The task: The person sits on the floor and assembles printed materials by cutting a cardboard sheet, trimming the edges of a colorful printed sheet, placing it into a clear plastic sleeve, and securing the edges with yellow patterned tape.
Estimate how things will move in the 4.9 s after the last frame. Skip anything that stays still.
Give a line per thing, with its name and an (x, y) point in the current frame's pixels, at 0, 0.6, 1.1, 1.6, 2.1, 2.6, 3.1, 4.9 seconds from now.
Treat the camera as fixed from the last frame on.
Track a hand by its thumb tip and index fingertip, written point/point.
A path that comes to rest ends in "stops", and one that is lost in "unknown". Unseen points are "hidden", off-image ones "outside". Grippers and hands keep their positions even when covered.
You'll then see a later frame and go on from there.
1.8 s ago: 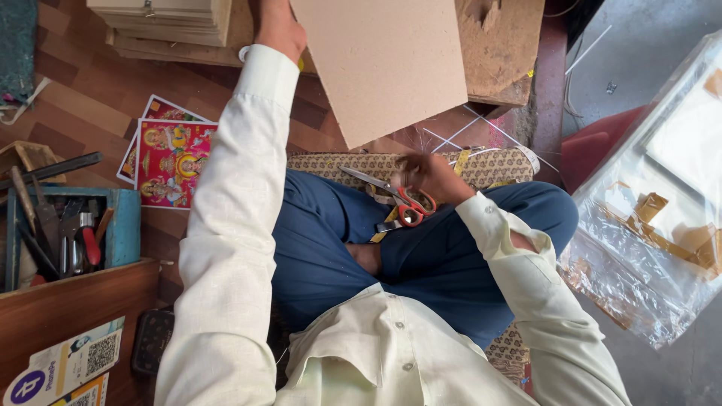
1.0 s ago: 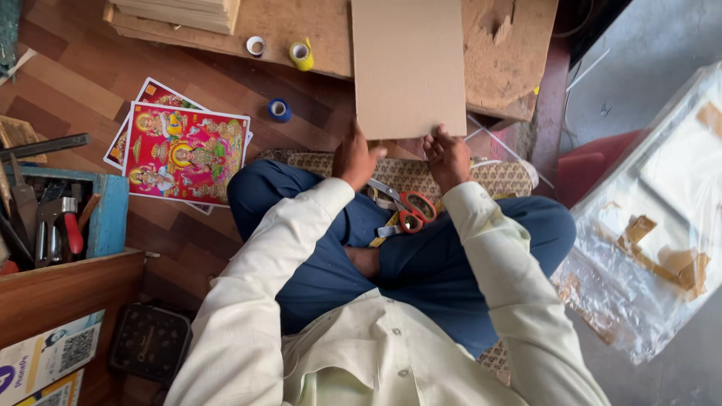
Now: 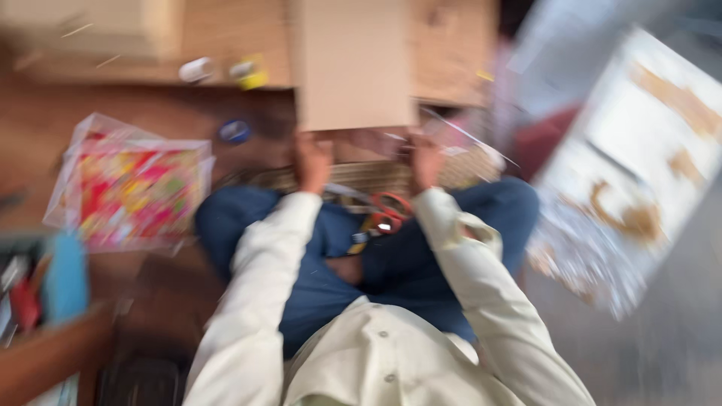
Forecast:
red deity print sheet: (142, 192) (142, 192) (142, 192) (128, 181) (130, 178) (130, 185) (122, 167) (145, 146)
left hand: (323, 139)/(307, 124) (278, 131)/(229, 109) (197, 208)/(146, 200) (204, 158)/(174, 139) (210, 179)/(178, 150) (187, 178)/(159, 158) (221, 162)/(199, 130) (123, 125)/(112, 110)
right hand: (411, 126)/(405, 134) (388, 173)/(388, 161) (371, 169)/(372, 163) (370, 169)/(372, 163) (366, 168)/(368, 162) (367, 169)/(369, 161) (368, 170)/(371, 161) (367, 157)/(370, 154)

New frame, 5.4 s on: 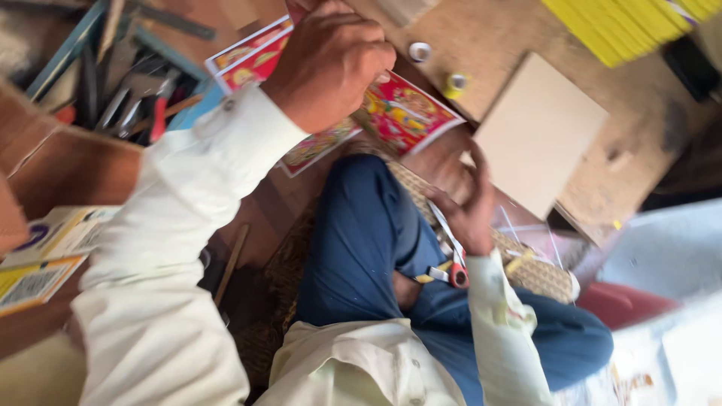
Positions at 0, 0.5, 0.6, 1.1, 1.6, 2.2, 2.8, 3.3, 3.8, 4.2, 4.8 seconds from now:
red deity print sheet: (389, 104) (566, 150) (566, 151) (536, 144) (535, 150) (535, 148) (519, 143) (518, 142) (503, 151) (495, 157) (499, 164)
orange-handled scissors: (456, 254) (456, 254) (456, 254) (456, 254) (456, 254) (456, 254) (453, 260) (441, 272) (491, 286) (482, 288) (478, 274)
right hand: (429, 192)/(469, 153) (555, 214)/(552, 212) (555, 213)/(551, 211) (527, 216)/(553, 208) (521, 224)/(542, 213) (519, 220)/(538, 213) (467, 282)/(477, 265) (450, 290)/(457, 272) (511, 301)/(486, 278) (499, 299)/(470, 280) (480, 275)/(468, 265)

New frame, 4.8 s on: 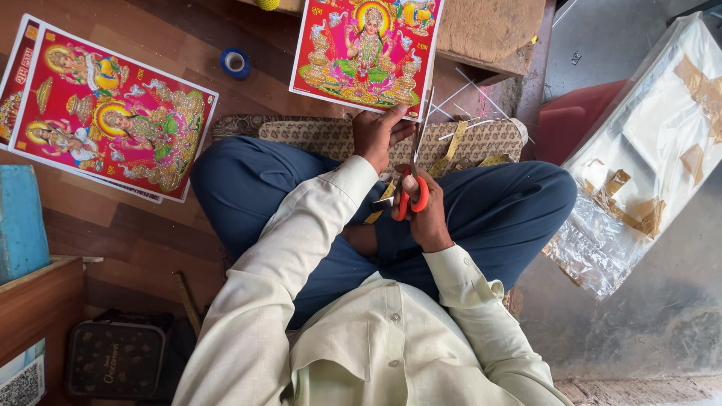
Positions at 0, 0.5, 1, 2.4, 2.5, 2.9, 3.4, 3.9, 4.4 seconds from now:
red deity print sheet: (369, 39) (371, 43) (371, 43) (394, 55) (396, 56) (404, 64) stops
orange-handled scissors: (414, 169) (414, 169) (411, 170) (421, 168) (421, 168) (428, 164) (428, 161) (434, 152) (444, 142)
left hand: (402, 106)/(401, 101) (403, 111)/(403, 106) (401, 111)/(402, 108) (413, 128)/(413, 124) (413, 129)/(414, 125) (417, 136)/(415, 136) (417, 138)/(414, 134) (416, 140)/(417, 133) (418, 145)/(419, 133)
right hand: (407, 175)/(396, 169) (402, 175)/(396, 167) (399, 176)/(395, 167) (414, 165)/(407, 164) (412, 166)/(406, 166) (427, 153)/(416, 158) (423, 153)/(416, 159) (434, 135)/(424, 146) (444, 129)/(431, 140)

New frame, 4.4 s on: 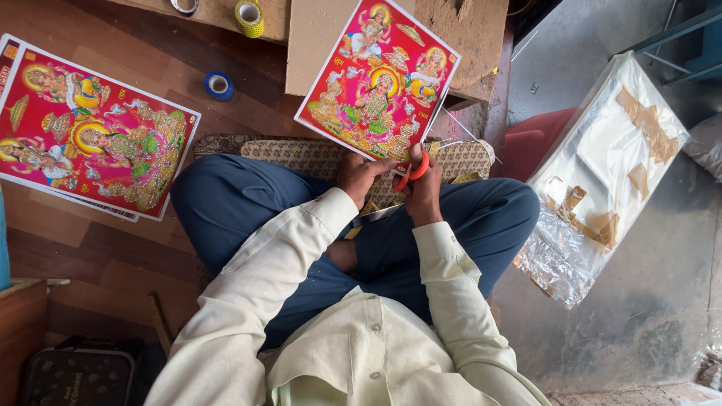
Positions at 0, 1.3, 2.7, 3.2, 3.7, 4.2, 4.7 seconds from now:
red deity print sheet: (378, 88) (374, 97) (341, 64) (345, 45) (359, 38) (356, 32) (357, 29)
orange-handled scissors: (416, 159) (424, 147) (402, 213) (367, 215) stops
left hand: (392, 162)/(393, 150) (385, 173)/(388, 162) (373, 134)/(371, 134) (337, 134)/(332, 102) (316, 113)/(303, 69) (309, 104)/(303, 64) (311, 99)/(301, 62)
right hand: (416, 146)/(404, 157) (423, 131)/(414, 144) (393, 202)/(409, 190) (384, 192)/(395, 171) (391, 132)/(405, 99) (392, 115)/(398, 101) (391, 110)/(398, 100)

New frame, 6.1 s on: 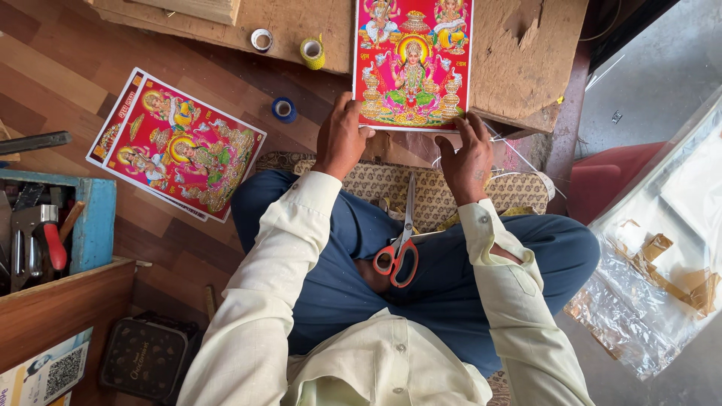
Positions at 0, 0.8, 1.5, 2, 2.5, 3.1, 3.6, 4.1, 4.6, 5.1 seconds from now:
red deity print sheet: (413, 61) (417, 61) (407, 87) (386, 80) (384, 80) (390, 91) (393, 96) (393, 97) (395, 99) (403, 101)
orange-handled scissors: (404, 241) (404, 241) (404, 241) (401, 243) (402, 254) (432, 213) stops
yellow patterned tape roll: (312, 53) (315, 48) (290, 14) (290, 14) (290, 14) hidden hidden hidden hidden hidden
left hand: (370, 132)/(362, 106) (325, 64)/(316, 48) (341, 103)/(324, 99) (319, 91)/(303, 73) (426, 143)/(427, 146) (429, 153)/(431, 149) (430, 159)/(431, 154) (431, 160)/(432, 156) (431, 161)/(432, 158) (436, 165)/(438, 163)
right hand: (441, 142)/(458, 121) (450, 140)/(453, 136) (352, 162)/(353, 148) (387, 260)/(406, 236) (414, 257)/(394, 258) (433, 217)/(417, 208) stops

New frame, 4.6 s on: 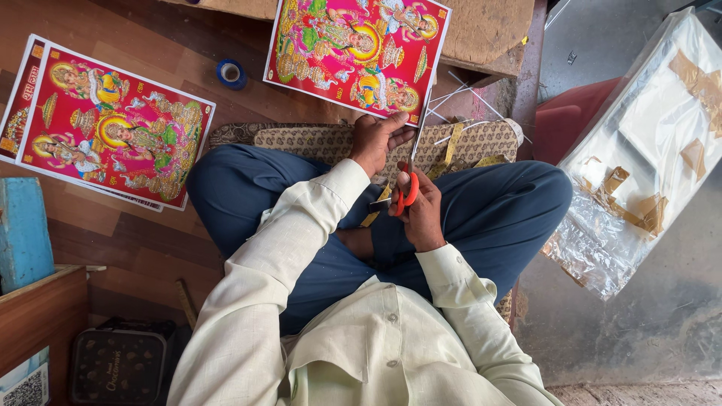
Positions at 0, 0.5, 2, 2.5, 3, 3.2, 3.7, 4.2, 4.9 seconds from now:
red deity print sheet: (358, 48) (366, 50) (385, 59) (388, 58) (389, 60) (389, 61) (389, 62) (372, 47) (380, 58)
orange-handled scissors: (410, 170) (411, 170) (434, 158) (441, 146) (450, 134) (451, 133) (456, 130) (387, 212) (380, 199)
left hand: (402, 115)/(402, 112) (407, 119)/(409, 116) (420, 138)/(420, 135) (422, 138)/(421, 134) (423, 141)/(425, 127) (423, 141)/(424, 128) (420, 141)/(421, 131) (402, 112)/(408, 117) (346, 56)/(329, 20)
right hand: (403, 173)/(396, 165) (408, 171)/(399, 164) (435, 148)/(421, 159) (444, 133)/(429, 144) (455, 121)/(438, 132) (456, 121)/(439, 131) (460, 123)/(445, 133) (377, 222)/(387, 208) (455, 105)/(446, 101)

